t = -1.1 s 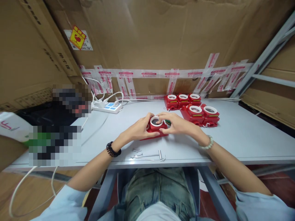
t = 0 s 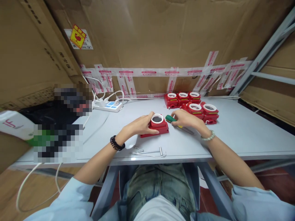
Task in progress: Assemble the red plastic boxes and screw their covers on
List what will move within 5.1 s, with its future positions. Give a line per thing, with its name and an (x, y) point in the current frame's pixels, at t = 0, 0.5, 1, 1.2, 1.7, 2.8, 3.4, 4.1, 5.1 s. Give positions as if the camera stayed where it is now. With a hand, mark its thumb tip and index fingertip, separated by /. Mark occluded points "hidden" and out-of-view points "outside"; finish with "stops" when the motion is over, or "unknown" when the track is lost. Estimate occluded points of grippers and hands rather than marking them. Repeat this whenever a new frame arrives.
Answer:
red box cover with white rings: (155, 123) (154, 122) (148, 126) (148, 127) (155, 122) stops
red plastic box base: (155, 133) (154, 132) (144, 134) (144, 134) (154, 132) stops
green and yellow screwdriver: (174, 122) (159, 118) (152, 127) (151, 128) (165, 116) (179, 102) (173, 98) (166, 97) (168, 97)
small silver screw: hidden hidden (141, 151) (141, 151) (150, 139) (162, 115) (164, 116) hidden hidden
left hand: (160, 133)/(155, 122) (158, 131)/(154, 122) (153, 130)/(154, 124) (153, 131)/(154, 123) (158, 131)/(154, 121) stops
right hand: (173, 122)/(173, 119) (156, 109)/(165, 108) (147, 124)/(154, 122) (146, 125)/(154, 123) (161, 110)/(171, 108) (175, 96)/(184, 97) (168, 94)/(171, 86) (161, 95)/(159, 81) (161, 94)/(163, 85)

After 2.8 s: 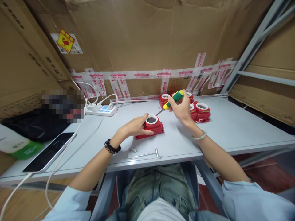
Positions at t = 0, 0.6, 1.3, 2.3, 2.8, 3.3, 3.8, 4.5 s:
green and yellow screwdriver: (170, 103) (164, 99) (157, 99) (159, 99) (158, 99) (158, 98) (156, 98) (160, 99)
right hand: (167, 97)/(176, 98) (161, 95)/(163, 88) (154, 97)/(151, 83) (153, 95)/(155, 87) (154, 96)/(154, 85) (154, 98)/(153, 86) (154, 99)/(152, 85) (154, 96)/(157, 87)

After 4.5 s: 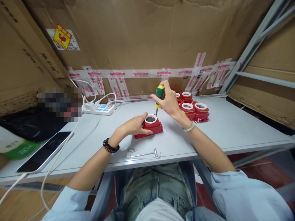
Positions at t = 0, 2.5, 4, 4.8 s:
green and yellow screwdriver: (159, 98) (146, 120) (173, 103) (170, 105)
small silver screw: hidden (134, 144) (159, 125) (159, 125)
right hand: (153, 95)/(156, 87) (140, 120)/(145, 107) (167, 98)/(175, 90) (165, 101)/(171, 93)

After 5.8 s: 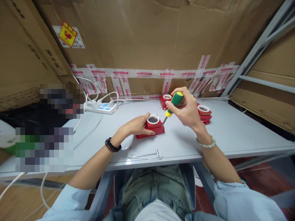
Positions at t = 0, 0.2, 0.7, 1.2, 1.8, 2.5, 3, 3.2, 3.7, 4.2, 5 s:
green and yellow screwdriver: (172, 107) (171, 107) (166, 105) (168, 104) (166, 105) stops
right hand: (166, 103)/(172, 96) (164, 103)/(169, 96) (164, 102)/(161, 90) (165, 102)/(163, 88) (160, 103)/(163, 92) (163, 105)/(162, 90) (163, 106)/(162, 94) (160, 106)/(163, 94) (160, 106)/(164, 95) (160, 105)/(166, 96) (162, 103)/(163, 95)

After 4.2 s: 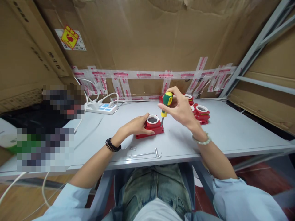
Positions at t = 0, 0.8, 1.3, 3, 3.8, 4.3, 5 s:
green and yellow screwdriver: (165, 107) (165, 107) (166, 108) (140, 120) (148, 102) stops
small silver screw: hidden hidden (134, 148) (135, 143) (140, 116) stops
left hand: (155, 133)/(148, 123) (155, 133)/(151, 121) (146, 133)/(145, 120) unknown
right hand: (159, 105)/(165, 96) (160, 104)/(162, 96) (160, 106)/(162, 95) (136, 120)/(137, 108) (146, 98)/(148, 90) (145, 100)/(146, 91) (142, 99)/(144, 91)

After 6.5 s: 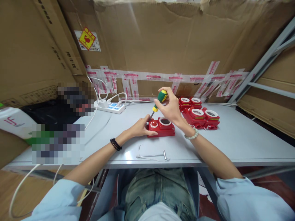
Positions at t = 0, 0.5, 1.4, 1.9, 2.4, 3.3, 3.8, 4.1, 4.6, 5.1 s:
green and yellow screwdriver: (159, 103) (152, 103) stops
right hand: (156, 100)/(158, 92) (150, 101)/(145, 89) (148, 100)/(146, 89) (150, 100)/(149, 90) (151, 103)/(149, 89) (151, 103)/(149, 89) (150, 102)/(149, 90) (153, 105)/(149, 88) (153, 103)/(150, 91) (150, 104)/(149, 92)

